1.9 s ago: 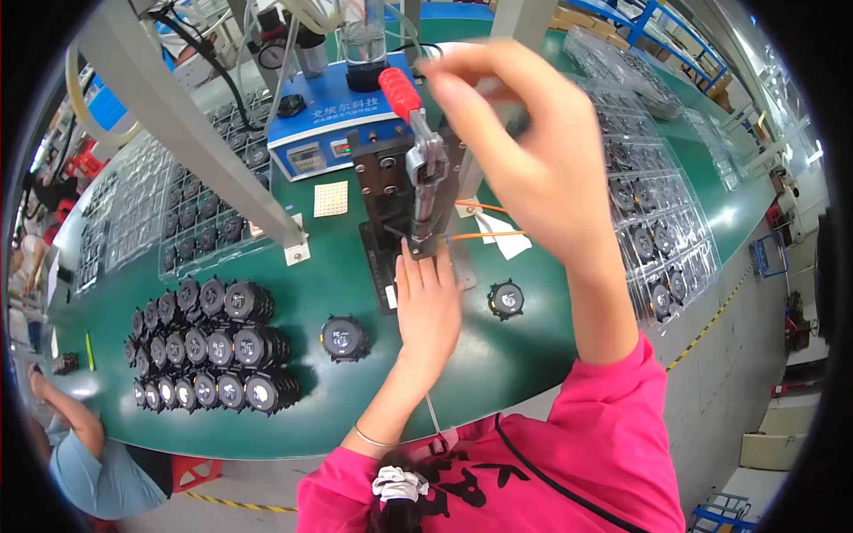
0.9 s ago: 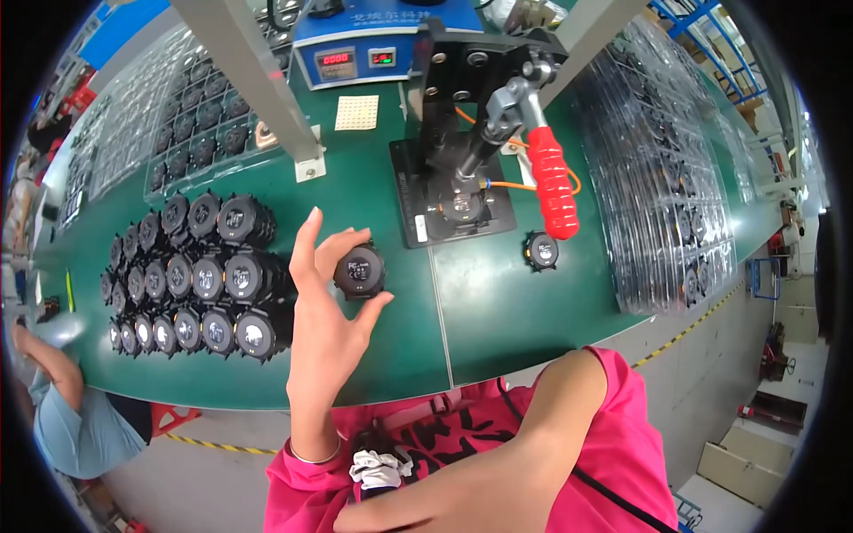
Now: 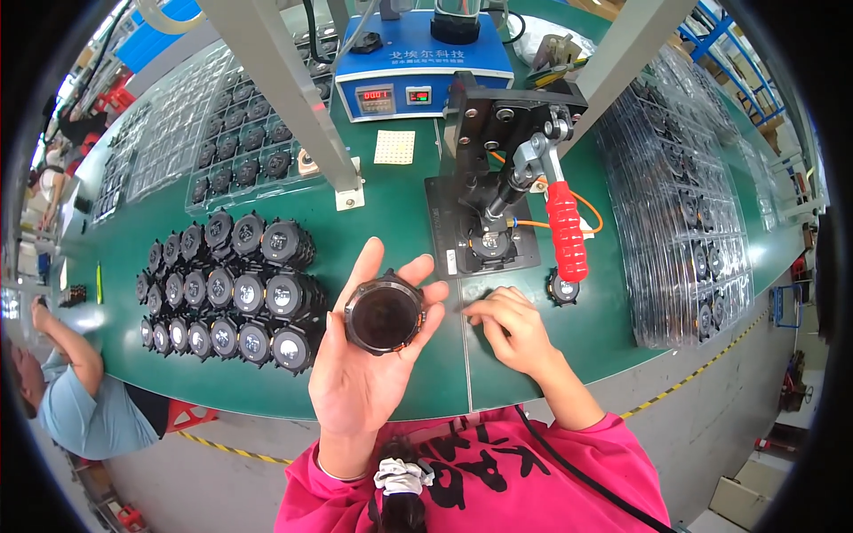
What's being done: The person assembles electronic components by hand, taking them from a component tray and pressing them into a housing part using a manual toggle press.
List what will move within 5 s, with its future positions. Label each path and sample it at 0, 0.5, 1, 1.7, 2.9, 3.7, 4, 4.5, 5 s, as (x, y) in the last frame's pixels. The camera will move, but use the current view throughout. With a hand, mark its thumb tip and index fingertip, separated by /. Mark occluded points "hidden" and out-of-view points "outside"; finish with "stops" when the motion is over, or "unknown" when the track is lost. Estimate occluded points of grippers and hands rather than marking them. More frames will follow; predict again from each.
red toggle press lever: (565, 231) (546, 240) (569, 233) stops
black watch case: (489, 243) (489, 243) (489, 243) (489, 243) (514, 315) (571, 292) (564, 298) stops
black watch case: (385, 316) (450, 321) (440, 310) hidden (491, 243) stops
black watch case: hidden (383, 299) (383, 299) (383, 299) (392, 304) (395, 302) (395, 305) (406, 326) (388, 313)
left hand: (323, 311)/(373, 242) (438, 340)/(448, 279) (464, 339)/(457, 279) (496, 267)/(504, 219) (411, 326)/(391, 265) (414, 331)/(377, 258) (414, 332)/(371, 263) (414, 361)/(372, 266) (338, 312)/(380, 250)
right hand: (486, 318)/(471, 310) (520, 295)/(589, 239) (577, 171)/(571, 158) (581, 266)/(589, 271) (518, 346)/(514, 308) (579, 311)/(559, 277) (576, 319)/(556, 283) (572, 326)/(560, 269) (562, 288)/(594, 219)

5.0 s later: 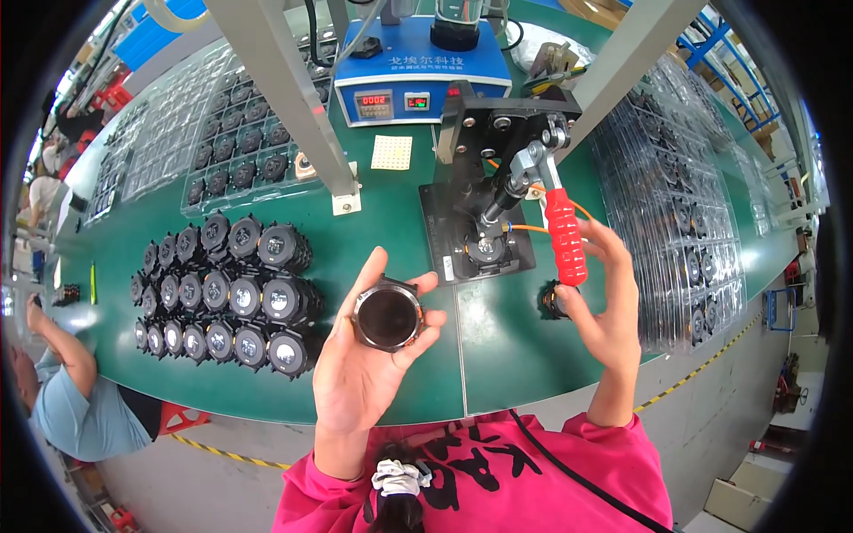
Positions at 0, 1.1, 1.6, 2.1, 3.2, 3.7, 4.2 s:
red toggle press lever: (565, 237) (611, 176) (519, 61) (519, 61) (563, 238) (570, 236) (570, 236)
black watch case: (486, 247) (486, 247) (488, 252) (484, 339) (376, 372) (194, 122) (224, 89)
black watch case: (388, 316) (398, 303) (373, 291) hidden (487, 248) stops
left hand: (339, 314)/(381, 253) (422, 322)/(385, 300) (394, 303)/(371, 289) (484, 270)/(489, 211) (371, 398)/(390, 355) (194, 134)/(203, 109) (217, 102)/(220, 86)
right hand: (559, 293)/(591, 226) (582, 176)/(602, 118) (489, 263)/(495, 241) (496, 334)/(507, 323) (530, 302)/(527, 272) (469, 372)/(471, 361) (478, 374)/(478, 360)

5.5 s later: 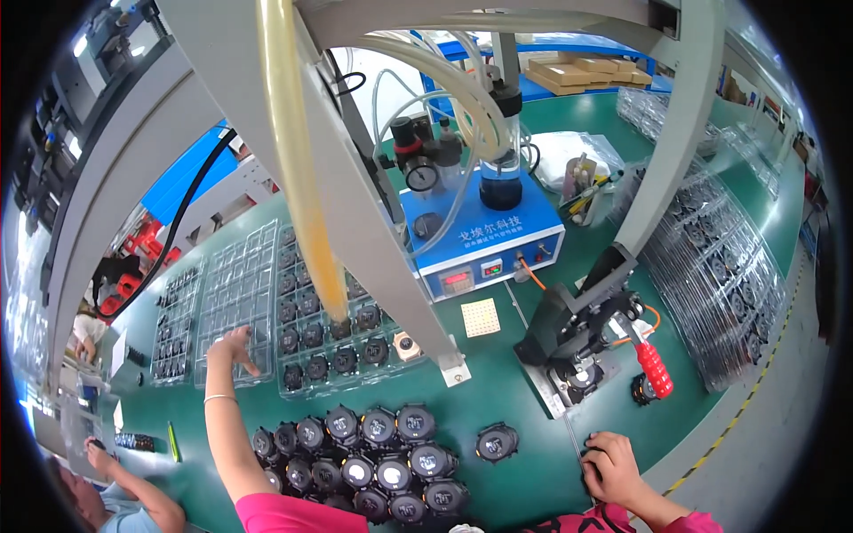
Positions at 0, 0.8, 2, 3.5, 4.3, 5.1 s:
red toggle press lever: (653, 370) (653, 370) (629, 348) (539, 209) (562, 215) (652, 372)
black watch case: (581, 377) (581, 377) (581, 377) hidden (382, 331) (381, 343)
black watch case: (496, 442) (496, 442) (496, 442) (570, 370) (583, 379) (583, 379)
clear plastic tray: (240, 304) (316, 297) (336, 323) stops
left hand: (250, 372)/(245, 329) (359, 322)/(346, 312) (566, 422)/(556, 394) (406, 444)/(402, 399) (393, 351)/(385, 322) (385, 354)/(381, 331)
right hand: (587, 465)/(587, 459) (586, 460)/(586, 454) (622, 363)/(652, 344) (584, 387)/(570, 367) (585, 218)/(593, 202) (622, 440)/(628, 409)

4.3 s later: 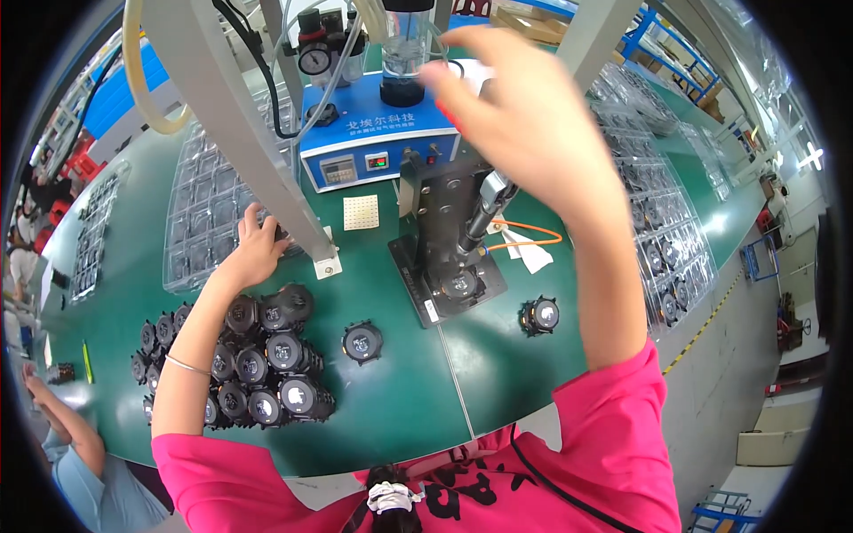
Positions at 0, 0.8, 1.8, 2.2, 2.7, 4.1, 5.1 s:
red toggle press lever: (449, 112) (517, 269) stops
black watch case: hidden (336, 294) (351, 304) (362, 312) (430, 365) (411, 355) (419, 364)
left hand: (280, 246)/(277, 217) (271, 247)/(270, 225) (315, 306)/(323, 282) (384, 338)/(373, 289) (468, 393)/(407, 330) (422, 371)/(408, 335) (426, 381)/(406, 344)
right hand: (442, 87)/(463, 82) (501, 365)/(507, 331) (456, 372)/(451, 370) (454, 380)/(452, 378) (456, 377)/(452, 374) (470, 361)/(466, 349) (476, 291)/(474, 272)

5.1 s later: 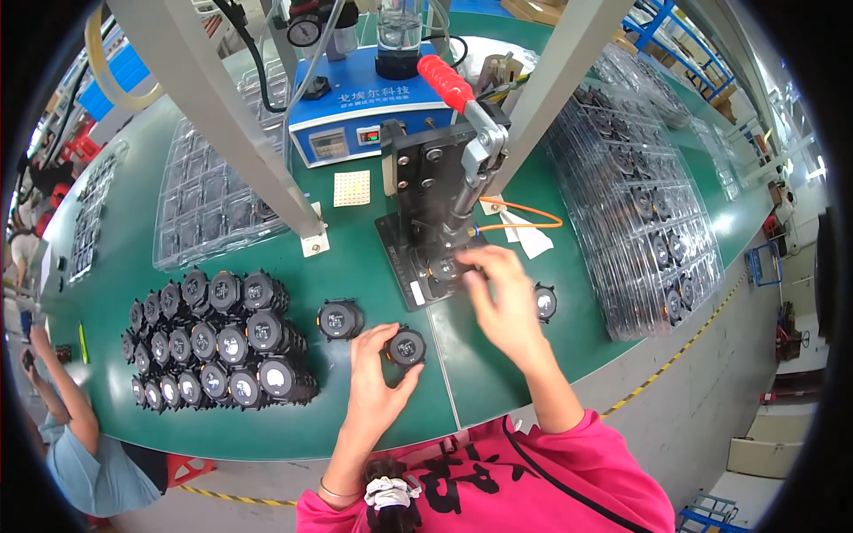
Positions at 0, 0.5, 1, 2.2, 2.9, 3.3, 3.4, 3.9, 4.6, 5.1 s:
red toggle press lever: (445, 83) (445, 83) (383, 74) (511, 238) (511, 238) (511, 238) (511, 238) (511, 238) (498, 250) (506, 248)
black watch case: (446, 269) (534, 288) (539, 301) stops
black watch case: (405, 348) (425, 307) (444, 265) stops
black watch case: (339, 320) (339, 320) (339, 320) (353, 325) (397, 365) (387, 350) (373, 336) (354, 325) (380, 315) (415, 328)
left hand: (414, 366)/(392, 327) (447, 291)/(439, 245) (415, 79)/(375, 53) (360, 353)/(341, 297) (424, 388)/(350, 326) (419, 381)/(349, 305) (378, 367)/(330, 297) (303, 336)/(352, 286) (361, 320)/(370, 285) (434, 346)/(414, 305)
right hand: (469, 273)/(467, 253) (534, 293)/(541, 264) (554, 293)/(552, 273) (541, 328)/(582, 299) (562, 321)/(585, 299) (562, 324)/(584, 303) (562, 324)/(584, 305) (568, 335)/(586, 314) (501, 300)/(511, 228) (511, 292)/(521, 228)

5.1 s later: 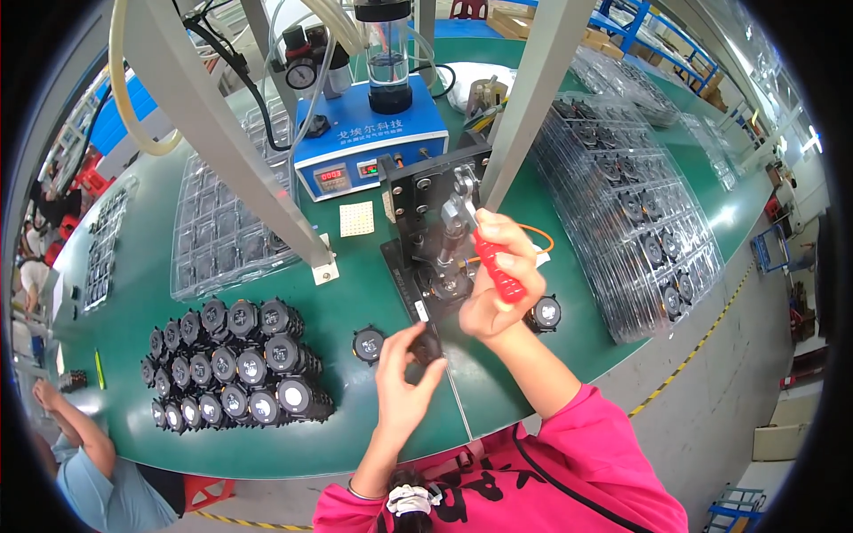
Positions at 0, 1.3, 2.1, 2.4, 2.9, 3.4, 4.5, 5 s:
red toggle press lever: (498, 264) (422, 120) (422, 120) (422, 120) (488, 241) (487, 264) stops
black watch case: (449, 284) (448, 286) hidden hidden (226, 259) (245, 252) stops
black watch case: (424, 346) hidden (447, 289) (438, 289) stops
black watch case: (369, 344) (369, 344) (369, 344) (369, 344) (369, 344) (369, 344) (412, 407) (418, 416)
left hand: (443, 362)/(421, 325) (425, 343)/(433, 330) (428, 392)/(433, 362) (434, 403)/(437, 371) (233, 275)/(243, 241) (239, 278)/(241, 231) (458, 433)/(341, 376) (463, 451)/(346, 386)
right hand: (503, 303)/(507, 244) (443, 301)/(453, 269) (444, 306)/(453, 288) (460, 284)/(466, 277) (508, 276)/(493, 266) (482, 341)/(475, 317) (445, 371)/(437, 361) (445, 371)/(437, 361)

